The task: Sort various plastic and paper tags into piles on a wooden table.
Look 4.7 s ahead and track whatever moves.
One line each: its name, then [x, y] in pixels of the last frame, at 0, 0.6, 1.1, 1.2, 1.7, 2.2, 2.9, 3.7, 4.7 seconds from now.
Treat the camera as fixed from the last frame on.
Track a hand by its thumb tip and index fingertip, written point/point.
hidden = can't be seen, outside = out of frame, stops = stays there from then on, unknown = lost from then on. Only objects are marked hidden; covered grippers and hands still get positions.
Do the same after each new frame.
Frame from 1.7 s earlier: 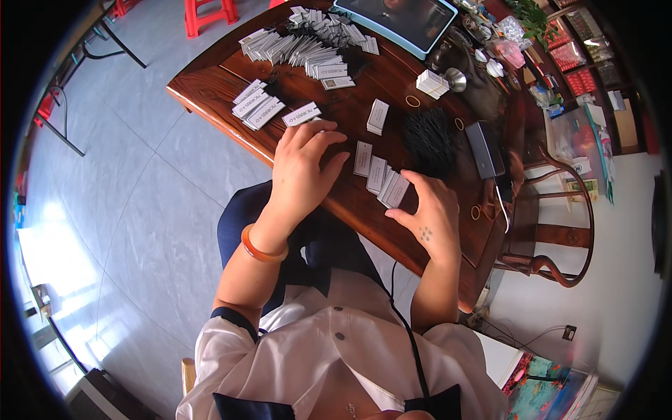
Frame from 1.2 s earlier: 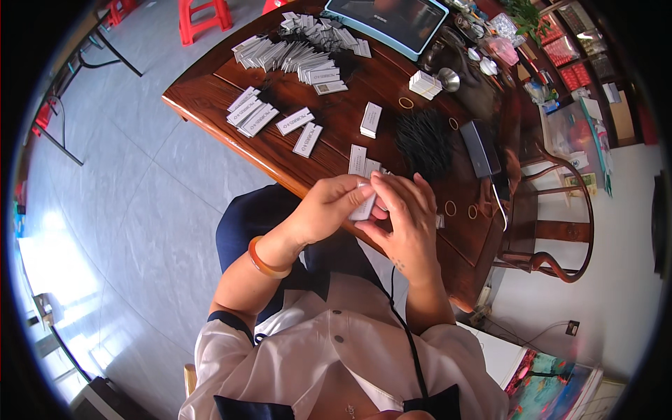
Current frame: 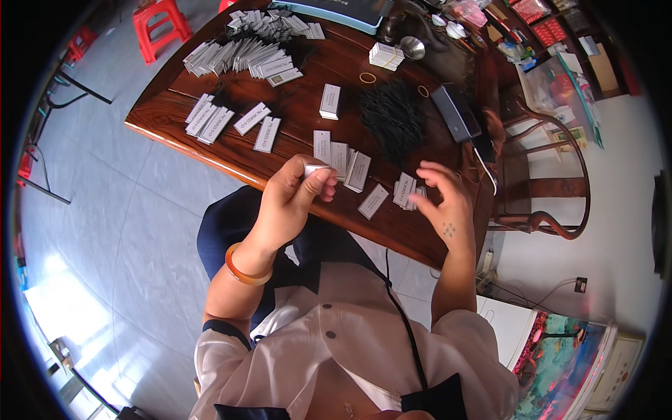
white printed paper tag: [317, 171] [318, 170] [327, 183] [320, 180] [330, 180] [321, 173] [323, 180] [299, 160] [305, 167]
small translucent tag: [405, 190] [408, 190] [366, 197] [351, 194] [334, 182] hidden hidden hidden hidden
black tag string: hidden hidden hidden hidden hidden hidden hidden [407, 158] [347, 170]
left hand: [320, 170]/[329, 175] [325, 169]/[334, 171] [353, 197]/[345, 178] [347, 191]/[337, 177] [344, 188]/[342, 171] [335, 174]/[335, 168] [335, 177]/[349, 183] [305, 155]/[314, 162] [332, 183]/[317, 158]
right hand: [413, 192]/[423, 170] [406, 206]/[412, 174] [360, 207]/[366, 176] [349, 207]/[352, 175] [344, 180]/[345, 170] [331, 195]/[325, 158] [328, 202]/[322, 162] [410, 162]/[413, 157] [368, 170]/[366, 164]

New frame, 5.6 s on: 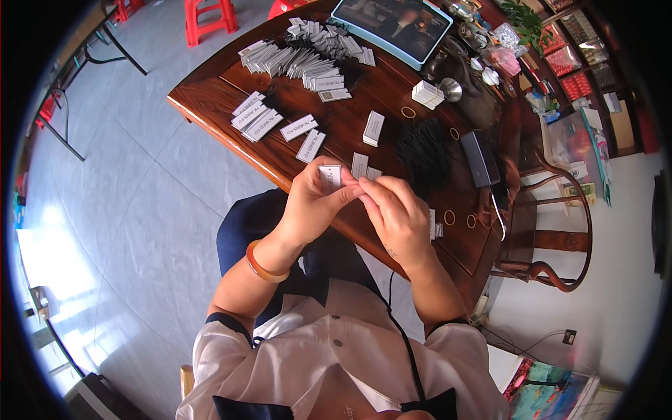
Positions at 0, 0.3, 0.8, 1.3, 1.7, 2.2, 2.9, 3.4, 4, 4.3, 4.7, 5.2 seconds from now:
white printed paper tag: [330, 177] [334, 177] [356, 183] [362, 180] [360, 181] [373, 204] [369, 196] [367, 196] [366, 198] [374, 205] [376, 207] [368, 198]
black tag string: [358, 184] [366, 188] [362, 184] [364, 180] [361, 184] [381, 197] [390, 192] [380, 195] [375, 199] [388, 205] [392, 202] [392, 189]
left hand: [357, 188]/[346, 171] [360, 187]/[351, 171] [357, 189]/[362, 183] [348, 185]/[359, 167] [349, 187]/[358, 170] [371, 209]/[378, 205] [371, 203]/[379, 192] [368, 200]/[375, 189] [368, 205]/[371, 200] [373, 210]/[373, 203] [372, 207]/[376, 204] [371, 206]/[372, 199]
right hand: [364, 197]/[366, 180] [369, 195]/[373, 188] [365, 188]/[371, 187] [363, 190]/[370, 186] [362, 192]/[365, 191] [391, 183]/[386, 182] [392, 192]/[393, 181] [386, 199]/[386, 189] [383, 199]/[378, 189] [384, 202]/[387, 199] [400, 194]/[406, 190] [381, 198]/[381, 177]

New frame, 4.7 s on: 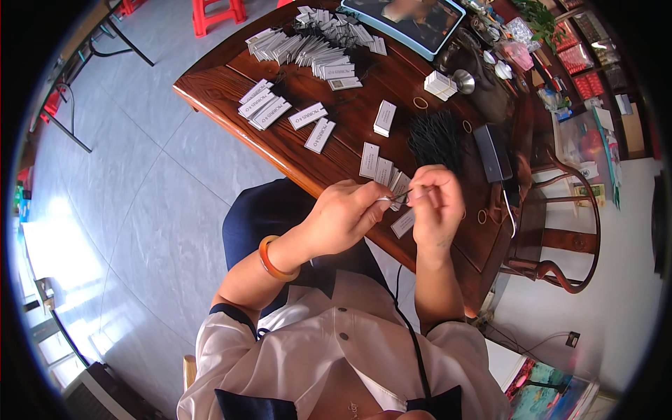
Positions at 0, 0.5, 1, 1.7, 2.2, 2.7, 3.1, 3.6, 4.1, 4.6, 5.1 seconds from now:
white printed paper tag: [385, 199] [378, 190] [376, 186] [377, 197] [379, 195] [382, 184] [377, 198] [370, 215] stops
black tag string: [402, 194] [402, 181] [385, 185] [411, 181] [418, 178] [396, 182] [394, 186] [380, 200] [381, 195] [392, 193] [398, 188]
left hand: [381, 199]/[386, 196] [381, 198]/[381, 191] [379, 195]/[378, 184] [384, 208]/[384, 201] [383, 203]/[379, 200] [376, 197]/[384, 172] [362, 191]/[372, 192] [370, 196]/[377, 193] [374, 198]/[378, 196] [375, 197]/[386, 190] [380, 196]/[388, 193]
right hand: [410, 187]/[417, 182] [390, 190]/[391, 169] [388, 184]/[391, 175] [441, 171]/[407, 159] [399, 182]/[396, 182] [389, 194]/[395, 185] [395, 197]/[406, 187] [380, 209]/[391, 197] [377, 205]/[392, 195] [398, 195]/[406, 188] [405, 191]/[413, 184]

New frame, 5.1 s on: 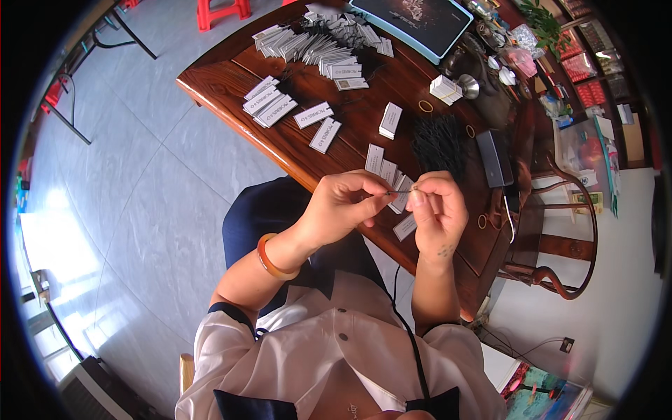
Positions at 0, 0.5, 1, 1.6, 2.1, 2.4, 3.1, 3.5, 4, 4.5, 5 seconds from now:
white printed paper tag: [376, 216] [374, 219] [376, 213] [356, 182] [340, 158] [331, 145] [336, 144] stops
white printed paper tag: hidden hidden hidden [387, 177] [387, 177] [386, 173] [368, 174] [358, 173] [356, 162] [362, 170] [367, 173]
white tag with QR code: [405, 226] [405, 226] [405, 226] [405, 226] [405, 226] [405, 226] [405, 226] [405, 226] [398, 243] [446, 218] [406, 233]
left hand: [384, 199]/[391, 196] [385, 205]/[392, 209] [379, 197]/[391, 201] [381, 210]/[382, 207] [342, 148]/[346, 120] [343, 152]/[340, 132] [367, 162]/[376, 160] [365, 163]/[373, 168] [347, 148]/[368, 151] [355, 158]/[375, 159] [359, 161]/[379, 162]
right hand: [409, 195]/[418, 188] [393, 199]/[393, 184] [401, 188]/[396, 183] [397, 187]/[399, 183] [389, 187]/[396, 162] [376, 182]/[382, 146] [377, 190]/[381, 145] [401, 242]/[422, 214] [398, 248]/[401, 233] [445, 220]/[450, 207] [417, 241]/[424, 224]

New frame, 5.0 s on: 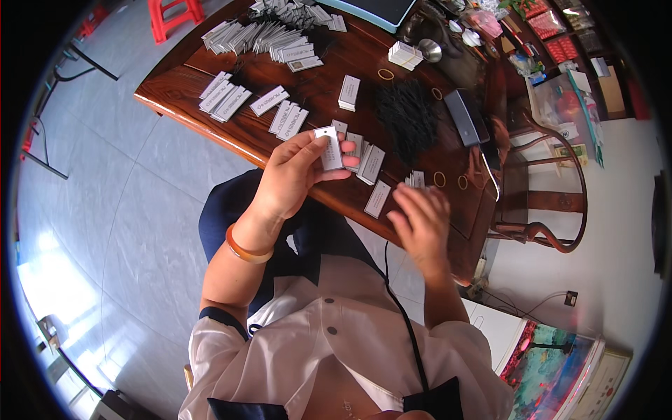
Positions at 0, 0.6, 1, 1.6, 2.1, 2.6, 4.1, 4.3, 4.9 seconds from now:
white printed paper tag: [329, 148] [339, 158] [352, 170] [353, 177] [351, 173] [335, 153] [316, 146] [303, 142] [314, 150]
small translucent tag: hidden [425, 190] [366, 165] [357, 176] [353, 173] hidden hidden hidden hidden
black tag string: hidden hidden hidden hidden hidden [437, 134] [371, 151] [360, 153] [362, 160]
left hand: [320, 138]/[342, 135] [331, 145]/[353, 146] [339, 152]/[364, 156] [353, 164]/[370, 171] [352, 165]/[365, 174] [335, 153]/[343, 158] [343, 156]/[330, 137] [331, 146]/[317, 137] [338, 156]/[324, 144]
right hand: [396, 211]/[400, 192] [426, 192]/[426, 171] [373, 183]/[371, 168] [355, 197]/[361, 148] [352, 194]/[360, 148] [447, 131]/[447, 126] [399, 154]/[410, 149] [392, 161]/[403, 155] [370, 175]/[371, 138]

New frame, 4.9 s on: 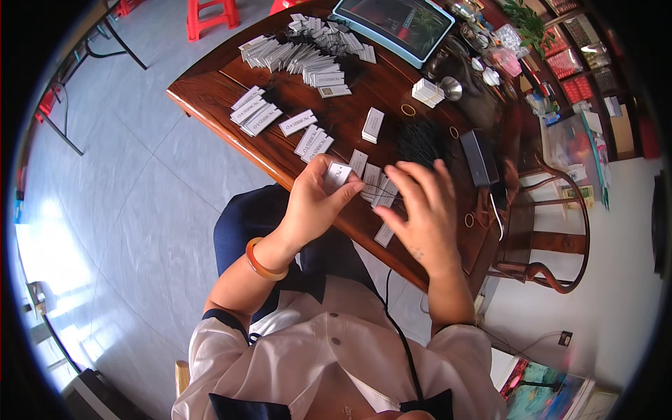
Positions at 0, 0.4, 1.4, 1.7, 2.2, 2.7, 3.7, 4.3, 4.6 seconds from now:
white printed paper tag: [337, 176] [342, 178] [366, 185] [362, 184] [385, 211] [370, 191] [366, 208] [368, 194] [369, 197]
black tag string: [380, 191] [362, 187] [369, 184] [362, 181] [386, 192] [379, 184] [393, 199] [374, 198] [398, 197]
left hand: [358, 184]/[347, 172] [361, 187]/[352, 176] [360, 191]/[361, 183] [349, 181]/[355, 175] [382, 208]/[380, 201] [366, 194]/[368, 196] [368, 199]/[375, 202] [364, 200]/[364, 189] [373, 205]/[369, 199]
right hand: [385, 207]/[392, 173] [364, 197]/[368, 180] [370, 189]/[378, 188] [365, 188]/[371, 188] [395, 198]/[394, 189] [388, 186]/[389, 177] [383, 201]/[382, 191] [381, 197]/[385, 194] [433, 185]/[427, 179]

